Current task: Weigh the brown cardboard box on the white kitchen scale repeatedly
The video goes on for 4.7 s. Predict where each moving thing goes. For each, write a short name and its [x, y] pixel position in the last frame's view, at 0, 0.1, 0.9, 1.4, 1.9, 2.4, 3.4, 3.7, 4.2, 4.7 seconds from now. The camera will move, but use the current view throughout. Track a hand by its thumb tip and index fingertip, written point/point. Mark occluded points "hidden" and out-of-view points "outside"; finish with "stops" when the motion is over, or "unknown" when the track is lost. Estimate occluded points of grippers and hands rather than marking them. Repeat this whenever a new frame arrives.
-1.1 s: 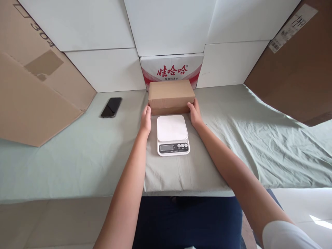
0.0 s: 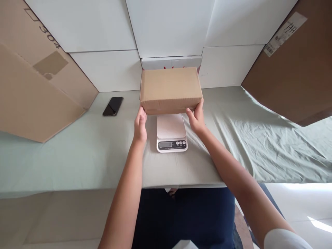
brown cardboard box: [171, 90] [171, 95] [174, 114] stops
left hand: [142, 116]/[147, 102] [139, 127]/[144, 109] [142, 144]/[146, 125] [143, 142]/[146, 124] [129, 140]/[132, 123] [126, 139]/[133, 122] [127, 138]/[135, 123] [127, 138]/[136, 123] [131, 138]/[137, 123] [132, 138]/[138, 123]
right hand: [187, 110]/[196, 90] [189, 117]/[198, 97] [193, 130]/[198, 113] [193, 129]/[198, 113] [223, 119]/[224, 109] [220, 118]/[212, 117] [215, 118]/[209, 115] [213, 117]/[208, 115] [210, 118]/[205, 115] [208, 118]/[203, 115]

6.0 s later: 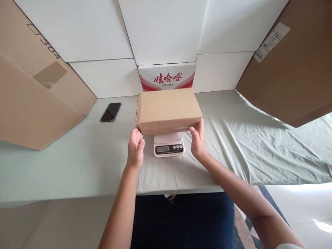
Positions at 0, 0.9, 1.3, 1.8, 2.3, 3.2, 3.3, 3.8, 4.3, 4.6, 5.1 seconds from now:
brown cardboard box: [169, 111] [166, 102] [166, 103] [168, 102] [168, 102] [167, 100] [167, 99] [168, 116] [170, 118] stops
left hand: [142, 138]/[142, 124] [146, 112]/[148, 110] [145, 111]/[149, 109] [144, 111]/[149, 108] [147, 111]/[150, 107] [146, 112]/[149, 106] [145, 113]/[147, 105] [146, 151]/[141, 130] [147, 149]/[143, 130] unknown
right hand: [191, 125]/[191, 114] [182, 109]/[181, 101] [181, 109]/[181, 101] [185, 108]/[188, 100] [182, 110]/[184, 102] [180, 109]/[186, 100] [181, 109]/[187, 99] [186, 137]/[195, 118] [187, 135]/[194, 118] [188, 134]/[193, 118] [198, 130]/[203, 117]

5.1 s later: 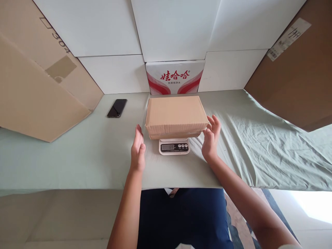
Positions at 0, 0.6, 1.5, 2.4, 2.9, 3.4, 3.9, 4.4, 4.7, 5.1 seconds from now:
brown cardboard box: [176, 117] [176, 117] [176, 117] [176, 117] [176, 117] [176, 117] [178, 105] [173, 98] stops
left hand: [144, 144]/[138, 126] [145, 144]/[140, 127] [146, 144]/[142, 127] [147, 144]/[143, 127] [148, 145]/[146, 127] [148, 146]/[147, 127] [146, 130]/[148, 114] [151, 109]/[154, 105] stops
right hand: [205, 130]/[211, 117] [212, 126]/[214, 118] [209, 126]/[208, 120] [208, 126]/[208, 120] [205, 130]/[205, 120] [200, 132]/[201, 120] [197, 122]/[201, 108] [185, 108]/[192, 98] [186, 108]/[191, 99] [188, 108]/[191, 101]

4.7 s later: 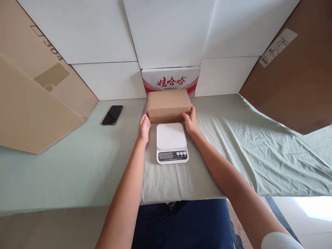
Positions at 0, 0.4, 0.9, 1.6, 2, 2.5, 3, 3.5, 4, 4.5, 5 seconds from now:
brown cardboard box: [169, 106] [170, 106] [170, 106] [170, 106] [170, 106] [170, 105] [171, 113] [174, 123] stops
left hand: [147, 115]/[151, 111] [147, 115]/[151, 110] [123, 113]/[131, 108] [134, 112]/[142, 108] [140, 112]/[146, 108] [145, 113]/[154, 110] [140, 146]/[146, 126] [141, 159]/[146, 135] [139, 157]/[144, 135] unknown
right hand: [183, 114]/[188, 104] [185, 113]/[188, 106] [200, 109]/[202, 105] [198, 110]/[200, 106] [197, 110]/[198, 105] [184, 113]/[186, 103] [191, 135]/[196, 114] [193, 145]/[199, 126] [196, 142]/[200, 125] [220, 130]/[218, 122] [219, 129]/[215, 124]

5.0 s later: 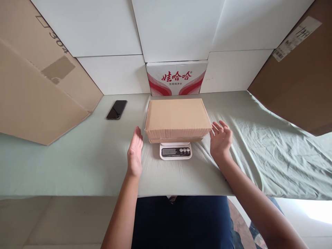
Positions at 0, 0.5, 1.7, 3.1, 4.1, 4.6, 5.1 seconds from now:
brown cardboard box: [177, 120] [177, 120] [177, 120] [178, 120] [178, 97] [173, 102] [174, 102]
right hand: [225, 127]/[220, 122] [223, 126]/[218, 122] [214, 130]/[210, 123] [208, 132]/[206, 123] [197, 116]/[199, 106] [189, 110]/[190, 103] [189, 111]/[192, 104]

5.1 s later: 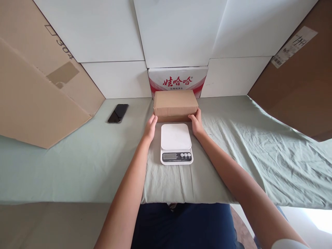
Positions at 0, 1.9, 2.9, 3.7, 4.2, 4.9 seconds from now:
brown cardboard box: [175, 106] [176, 101] [179, 126] stops
right hand: [190, 116]/[192, 108] [190, 120]/[195, 108] [195, 147]/[198, 133] [215, 141]/[222, 127] [230, 134]/[224, 131] [225, 133]/[218, 131]

